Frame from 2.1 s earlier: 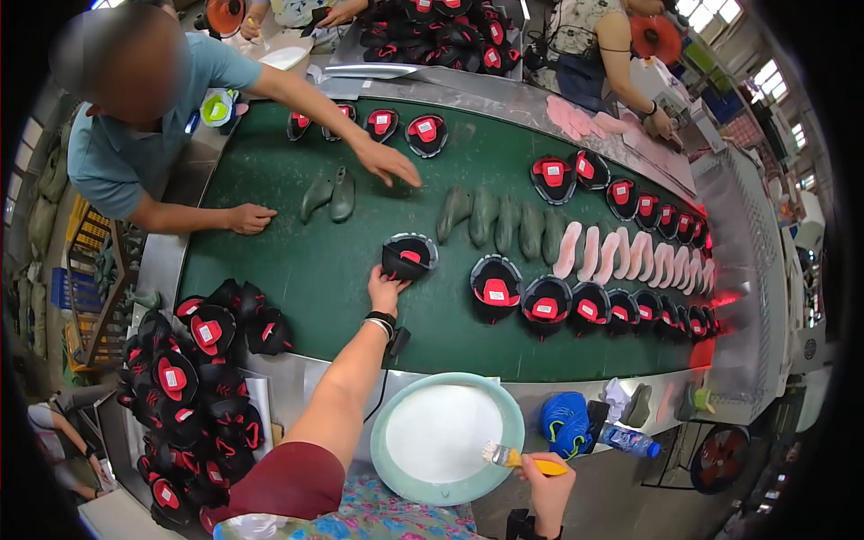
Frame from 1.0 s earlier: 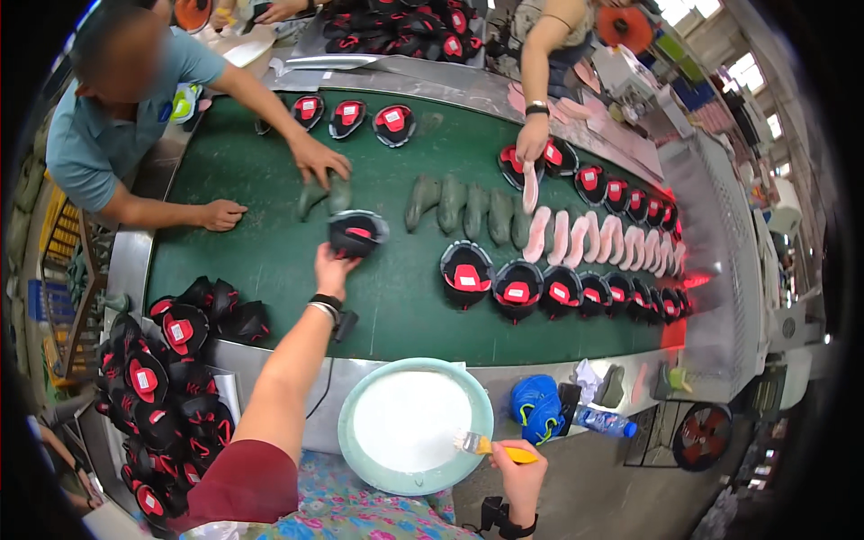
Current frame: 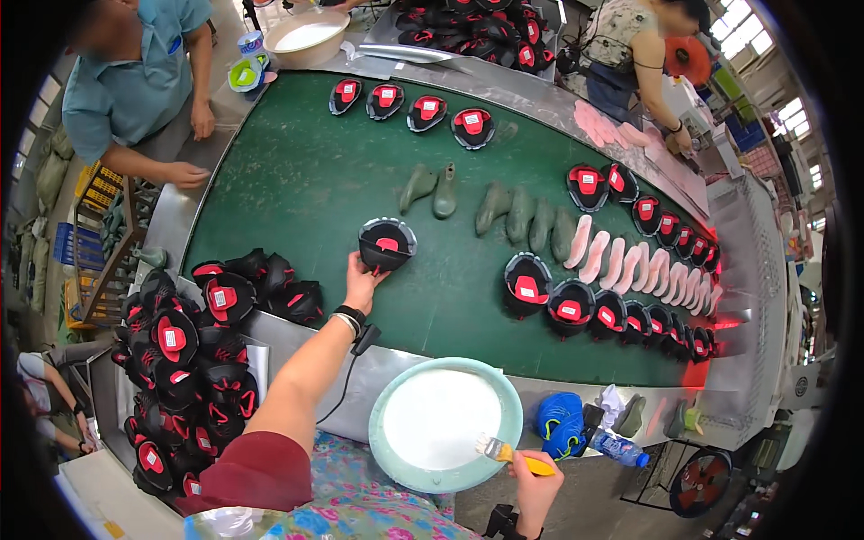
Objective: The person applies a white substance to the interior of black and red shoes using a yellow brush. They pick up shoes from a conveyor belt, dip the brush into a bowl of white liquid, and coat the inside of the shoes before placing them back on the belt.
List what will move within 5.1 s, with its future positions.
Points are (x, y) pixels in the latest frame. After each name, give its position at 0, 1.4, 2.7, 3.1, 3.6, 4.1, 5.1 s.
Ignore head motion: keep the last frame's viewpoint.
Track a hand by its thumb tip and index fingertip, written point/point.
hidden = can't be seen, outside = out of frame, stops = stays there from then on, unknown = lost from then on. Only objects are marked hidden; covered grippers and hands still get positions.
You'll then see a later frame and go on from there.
yellow-handled brush: (514, 456) (402, 491) (451, 467) (463, 477) (479, 473) (477, 455) (498, 472)
black and red shoe upper: (386, 244) (403, 247) stops
black and red shoe upper: (298, 301) (352, 468) (380, 453) (407, 453) (412, 437) (400, 442) (415, 273)
pair of green shoe lasts: (506, 211) (506, 211) (506, 211) (506, 211) (506, 211) (506, 211) (525, 211)
left hand: (379, 274)/(371, 250) (335, 449)/(355, 444) (350, 450)/(367, 420) (380, 443)/(398, 412) (383, 420)/(402, 407) (385, 404)/(396, 418) (536, 236)/(518, 218)
right hand: (518, 456)/(519, 457) (375, 491)/(387, 475) (444, 473)/(455, 462) (460, 473)/(468, 472) (478, 471)/(484, 469) (474, 456)/(477, 455) (506, 477)/(508, 475)

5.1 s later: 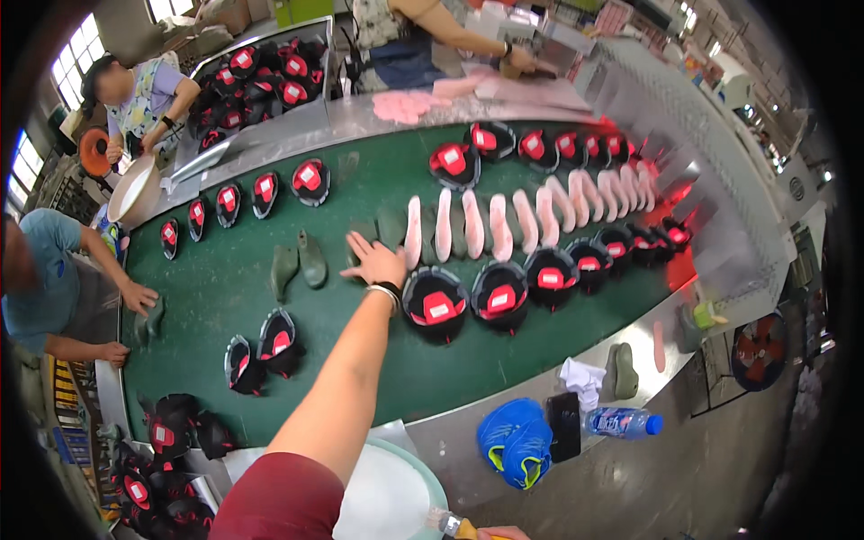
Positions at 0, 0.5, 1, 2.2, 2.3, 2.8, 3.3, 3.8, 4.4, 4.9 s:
yellow-handled brush: (462, 528) (450, 525) outside outside outside outside outside outside outside (418, 538)
black and red shoe upper: (216, 435) (216, 435) (216, 435) (216, 435) (216, 435) (254, 426) (254, 486) outside outside outside
pair of green shoe lasts: (377, 235) (366, 234) (370, 326) (109, 378) (99, 379) hidden hidden hidden hidden hidden
left hand: (399, 253)/(374, 247) (382, 248)/(355, 244) (354, 312)/(370, 336) (122, 373)/(113, 376) (117, 364)/(106, 353) (255, 445)/(233, 428) (238, 521)/(249, 517) outside outside outside/(311, 521)
right hand: (475, 531)/(477, 526) (473, 525)/(477, 520) outside outside outside outside outside outside outside outside/(419, 531)

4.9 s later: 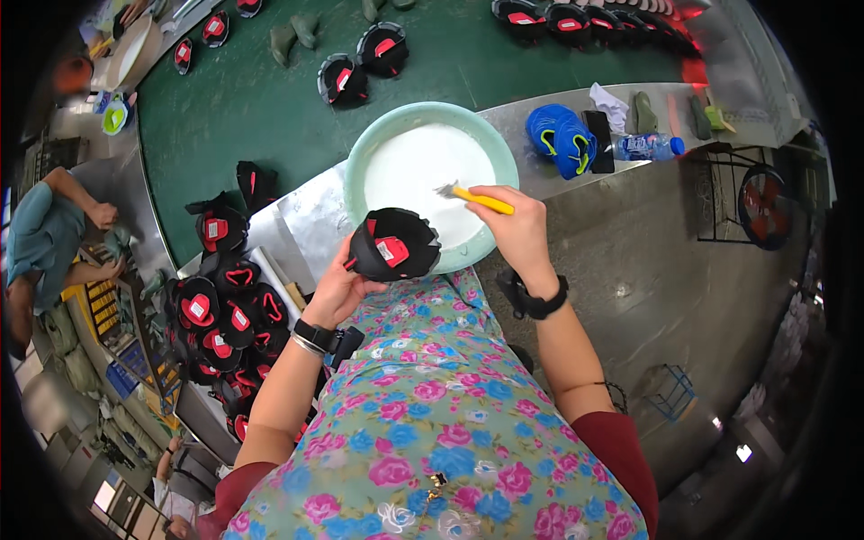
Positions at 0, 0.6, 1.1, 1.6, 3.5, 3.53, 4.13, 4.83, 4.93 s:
yellow-handled brush: (475, 198) (478, 237) (455, 211) (523, 198) (555, 252) (559, 253) (573, 263) stops
black and red shoe upper: (393, 246) (403, 203) (422, 244) (297, 107) (305, 90) stops
pair of green shoe lasts: hidden hidden hidden (155, 131) (279, 37) (275, 46) outside outside outside
left hand: (369, 267)/(367, 226) (381, 218)/(379, 181) (398, 210)/(422, 218) (293, 132)/(279, 117) (282, 51)/(265, 71) (283, 52)/(265, 70) outside outside (387, 4)/outside
right hand: (473, 207)/(476, 189) (471, 233)/(478, 233) (450, 224)/(448, 205) (526, 196)/(528, 197) (565, 260)/(567, 262) (569, 260)/(570, 262) (582, 257)/(580, 260) stops

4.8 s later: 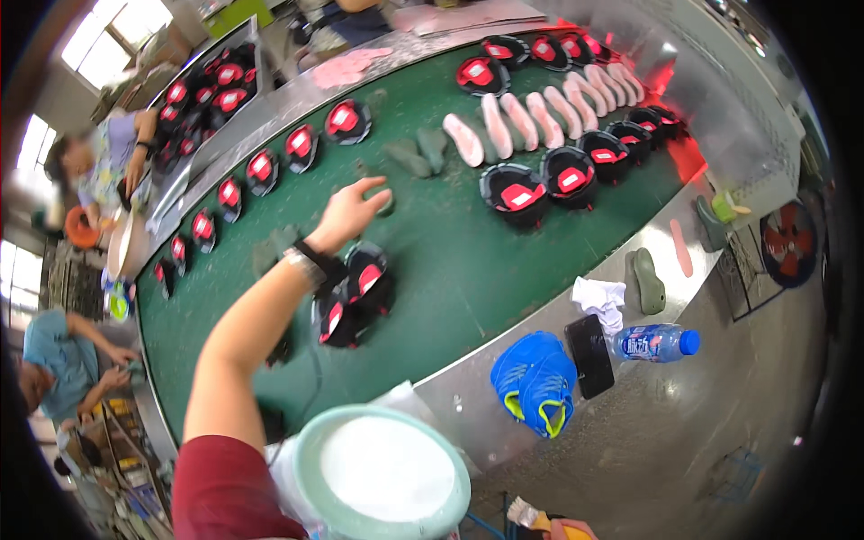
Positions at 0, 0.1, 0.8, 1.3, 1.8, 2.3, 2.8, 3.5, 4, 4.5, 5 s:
yellow-handled brush: (544, 521) (551, 520) outside outside (569, 526) (579, 518) (583, 512) outside outside (411, 537) (416, 490)
black and red shoe upper: (279, 347) (279, 347) (288, 320) (278, 325) (280, 314) (446, 181) (452, 205) stops
black and red shoe upper: (259, 419) (259, 419) (259, 419) (259, 419) (259, 419) (259, 419) (259, 419) (300, 465) outside outside (353, 492)
left hand: (386, 197)/(378, 184) (301, 263)/(302, 247) (273, 333)/(272, 331) (271, 315)/(255, 306) (275, 319)/(279, 319) (426, 175)/(427, 181) (217, 295)/(220, 312) (273, 500)/(281, 497) outside/(278, 529) outside (330, 505)/(334, 478)
right hand: (562, 511)/(558, 516) (568, 509)/(564, 513) outside (552, 525)/(549, 516) (570, 507)/(566, 503) (582, 495)/(577, 493) (585, 489)/(576, 485) outside outside (393, 535)/(403, 525) (408, 495)/(413, 485)

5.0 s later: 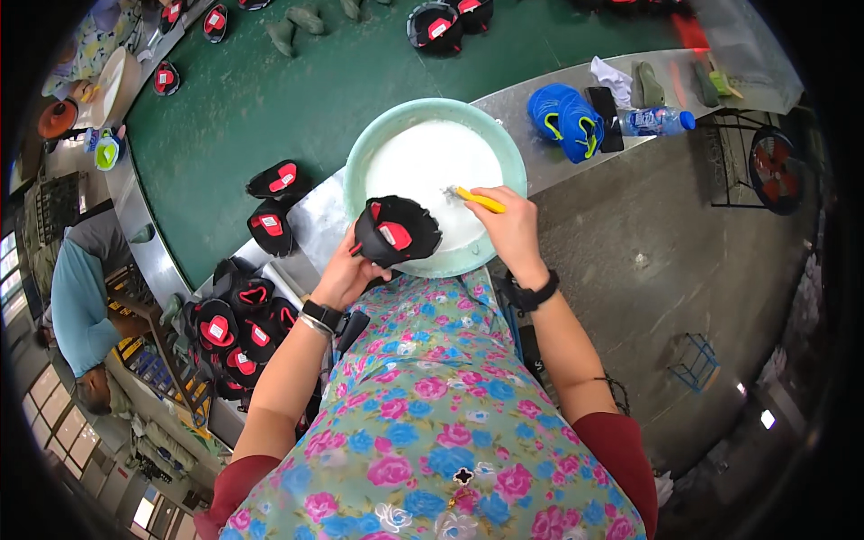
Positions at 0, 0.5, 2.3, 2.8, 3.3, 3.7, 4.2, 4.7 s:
yellow-handled brush: (475, 198) (474, 218) (356, 104) (359, 170) (490, 194) (471, 202) (483, 234) (450, 194)
black and red shoe upper: (397, 229) (399, 211) (392, 33) stops
black and red shoe upper: (275, 180) (275, 180) (307, 138) (271, 152) (383, 348) (405, 234) (407, 204) (424, 242)
left hand: (375, 244)/(376, 215) (378, 220)/(377, 183) (295, 175)/(296, 162) (320, 209)/(265, 122) (375, 351)/(393, 329) (387, 252)/(386, 215) (382, 219)/(378, 179) (400, 209)/(425, 221)
right hand: (467, 206)/(471, 194) (470, 213)/(476, 217) (359, 115)/(338, 105) (344, 218)/(311, 174) (479, 190)/(485, 192) (467, 213)/(469, 196) (480, 230)/(485, 231) (447, 216)/(441, 192)

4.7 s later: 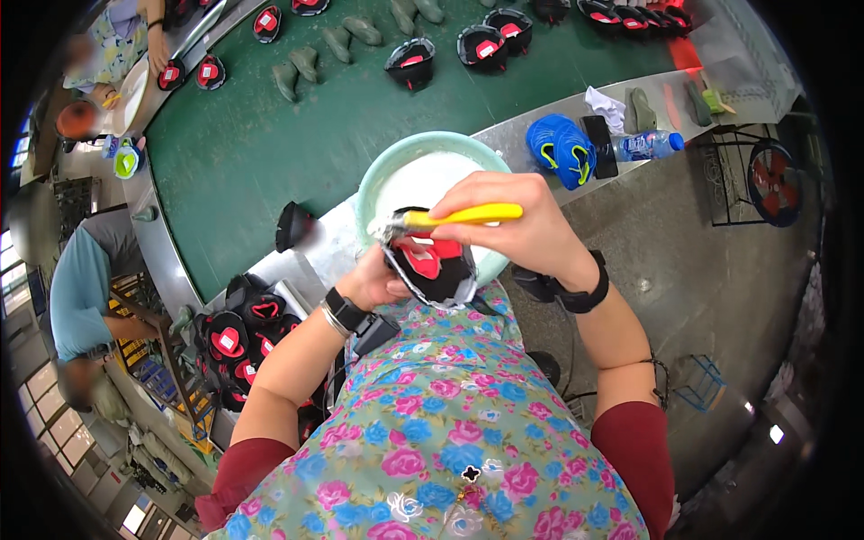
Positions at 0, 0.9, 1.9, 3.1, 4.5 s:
yellow-handled brush: (452, 216) (359, 38) outside (430, 123) (480, 220)
black and red shoe upper: (429, 262) (349, 74) stops
black and red shoe upper: (293, 225) (293, 225) hidden (297, 221) (399, 295)
pair of green shoe lasts: (414, 11) (414, 11) outside outside hidden
pair of green shoe lasts: (350, 36) (350, 36) outside outside hidden
left hand: (408, 233)/(431, 244) (296, 98)/(275, 100) (437, 5)/(415, 10) (295, 233)/(302, 246) (383, 306)/(382, 267)
right hand: (449, 235)/(445, 214) (350, 43)/(359, 45) (469, 5)/outside (428, 131)/(436, 124) (476, 225)/(480, 217)

